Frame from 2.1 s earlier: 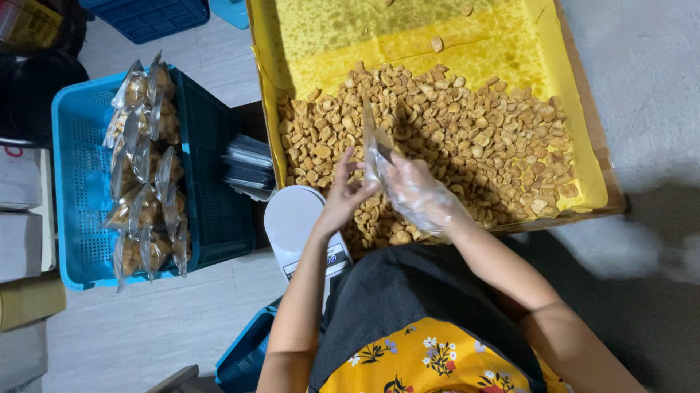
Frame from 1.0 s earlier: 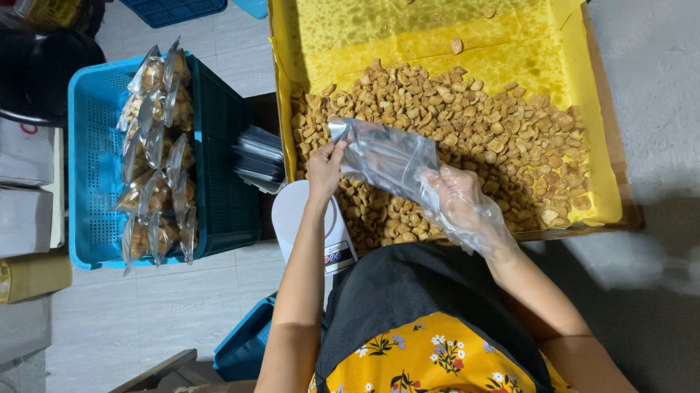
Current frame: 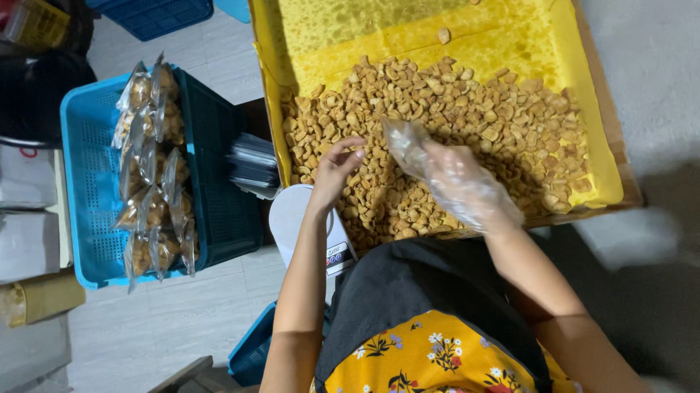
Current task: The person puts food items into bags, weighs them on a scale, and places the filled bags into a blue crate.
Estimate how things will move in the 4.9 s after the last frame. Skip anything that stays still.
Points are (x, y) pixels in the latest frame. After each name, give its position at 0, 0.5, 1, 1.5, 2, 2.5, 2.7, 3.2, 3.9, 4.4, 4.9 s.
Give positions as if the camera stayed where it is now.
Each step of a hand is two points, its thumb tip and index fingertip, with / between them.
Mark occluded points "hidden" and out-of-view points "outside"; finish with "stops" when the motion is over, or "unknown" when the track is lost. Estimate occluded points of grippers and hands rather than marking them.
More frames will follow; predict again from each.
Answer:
clear and silver stand-up pouch: (392, 158) (410, 140) (464, 141) (463, 147) (474, 125) (526, 85) (516, 91) (515, 89) (440, 162) (434, 145) (475, 117)
handful of golden biscuit pieces: hidden hidden hidden (574, 99) (545, 112) (567, 30) (555, 48) (541, 48) hidden hidden hidden
handful of golden biscuit pieces: hidden hidden hidden hidden hidden hidden hidden hidden hidden (493, 118) (529, 80)
left hand: (363, 152)/(365, 143) (390, 160)/(410, 137) (431, 154)/(451, 120) (432, 161)/(447, 128) (466, 136)/(474, 100) (512, 100)/(505, 60) (510, 103)/(492, 63) (516, 99)/(512, 67) (423, 181)/(426, 144) (423, 159)/(424, 124) (479, 125)/(466, 96)
right hand: (428, 163)/(421, 158) (434, 147)/(426, 127) (558, 82)/(591, 63) (542, 104)/(564, 83) (541, 101)/(536, 104) (556, 27)/(552, 32) (547, 51)/(539, 43) (530, 36)/(526, 38) (505, 78)/(521, 75) (494, 123)/(482, 111) (552, 53)/(533, 51)

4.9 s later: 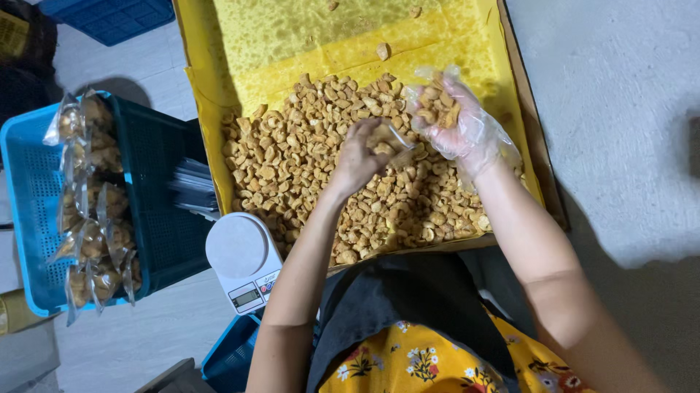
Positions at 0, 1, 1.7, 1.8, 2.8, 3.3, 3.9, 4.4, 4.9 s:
clear and silver stand-up pouch: (389, 144) (399, 135) (362, 135) (357, 126) (316, 142) (327, 141) (373, 102) (395, 107) (394, 110)
handful of golden biscuit pieces: (436, 106) (400, 82) hidden hidden hidden hidden hidden hidden hidden
handful of golden biscuit pieces: hidden hidden hidden hidden hidden hidden (446, 92) (394, 32) (396, 26)
left hand: (391, 154)/(379, 122) (388, 140)/(384, 106) (368, 125)/(362, 102) (343, 128)/(338, 97) (305, 161)/(301, 124) (316, 160)/(313, 120) (362, 79)/(363, 50) (382, 87)/(384, 57) (384, 84)/(383, 54)
right hand: (453, 79)/(436, 77) (389, 88)/(396, 67) (384, 103)/(371, 91) (403, 93)/(394, 78) (366, 87)/(377, 72) (392, 136)/(400, 133) (433, 65)/(429, 70) outside/(382, 9) (377, 50)/(384, 25)

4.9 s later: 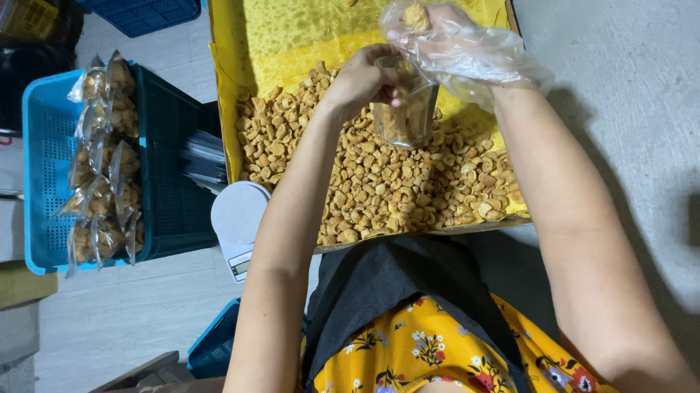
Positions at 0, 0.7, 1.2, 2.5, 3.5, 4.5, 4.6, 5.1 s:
clear and silver stand-up pouch: (406, 104) (377, 102) (373, 105) (377, 106) (395, 91) (349, 84) (351, 104) (354, 129)
left hand: (399, 76)/(399, 50) (362, 84)/(363, 54) (360, 74)/(364, 58) (361, 83)/(362, 60) (378, 72)/(381, 46) (346, 96)/(346, 58) (348, 105)/(346, 72) (340, 127)/(345, 93)
right hand: (395, 39)/(403, 18) (459, 159)/(440, 147) (437, 140)/(434, 130) (442, 117)/(436, 114) (368, 39)/(372, 40) (451, 139)/(435, 123) (445, 157)/(425, 138) (411, 171)/(395, 144)

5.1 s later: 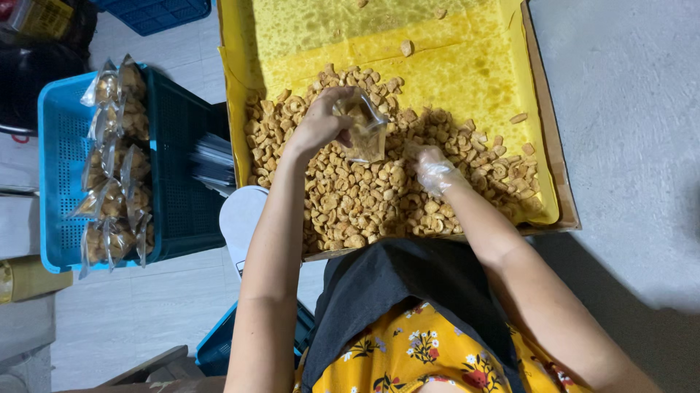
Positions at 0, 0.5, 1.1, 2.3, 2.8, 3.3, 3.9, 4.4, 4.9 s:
clear and silver stand-up pouch: (363, 128) (376, 112) (381, 105) (360, 124) (362, 118) (360, 128) (370, 119) (330, 134) (213, 200)
left hand: (349, 125)/(355, 92) (370, 94)/(373, 64) (371, 88)/(379, 59) (340, 120)/(351, 87) (342, 113)/(351, 82) (344, 127)/(357, 93) (341, 114)/(356, 78) (313, 126)/(312, 97) (182, 205)/(172, 180)
right hand: (419, 172)/(404, 144) (378, 79)/(374, 52) (392, 51)/(399, 43) (449, 181)/(439, 171) (423, 211)/(425, 207) (433, 133)/(405, 123) (366, 61)/(370, 29) (383, 89)/(385, 68) (336, 153)/(333, 143)

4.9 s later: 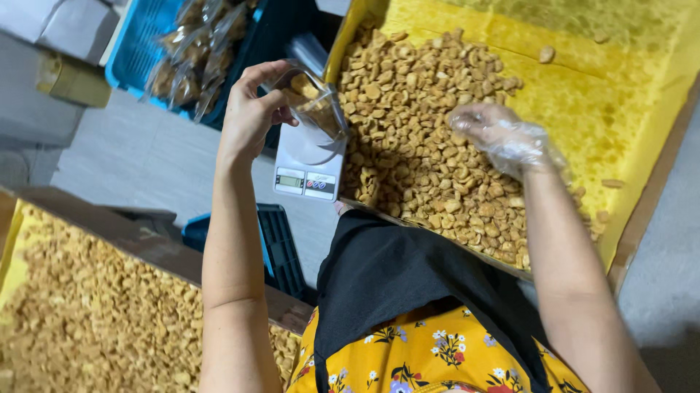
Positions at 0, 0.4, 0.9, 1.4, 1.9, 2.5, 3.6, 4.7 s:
clear and silver stand-up pouch: (315, 107) (272, 115) (263, 118) (263, 118) (282, 84) (330, 68) (325, 154) (310, 153)
left hand: (285, 95)/(287, 66) (246, 112)/(238, 83) (221, 132)/(214, 105) (211, 150)/(198, 114) (268, 71)/(270, 67) (310, 16)/(301, 23) (329, 108)/(315, 104) (277, 119)/(272, 108)
right hand: (452, 127)/(448, 116) (356, 144)/(352, 135) (349, 151)/(342, 136) (349, 152)/(344, 132) (345, 147)/(346, 140) (397, 79)/(397, 56) (341, 98)/(344, 89) (325, 101)/(317, 95)

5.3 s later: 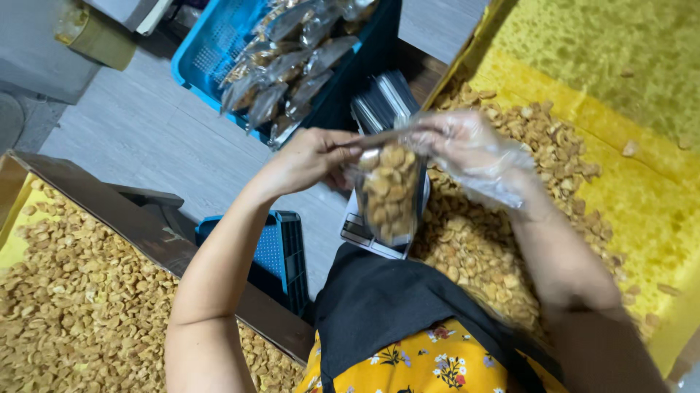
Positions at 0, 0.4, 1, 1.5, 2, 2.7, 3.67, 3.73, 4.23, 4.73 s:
clear and silver stand-up pouch: (390, 186) outside outside hidden hidden hidden hidden hidden hidden hidden
clear and silver stand-up pouch: hidden hidden hidden hidden hidden (432, 127) (490, 211) (501, 176) (504, 155) (528, 144)
left hand: (357, 152)/(371, 145) outside outside (358, 71)/(351, 68) (354, 116)/(357, 114) (431, 128)/(424, 130) (488, 197)/(492, 199) (481, 178)/(494, 174) (491, 192)/(495, 189) (481, 178)/(497, 165)

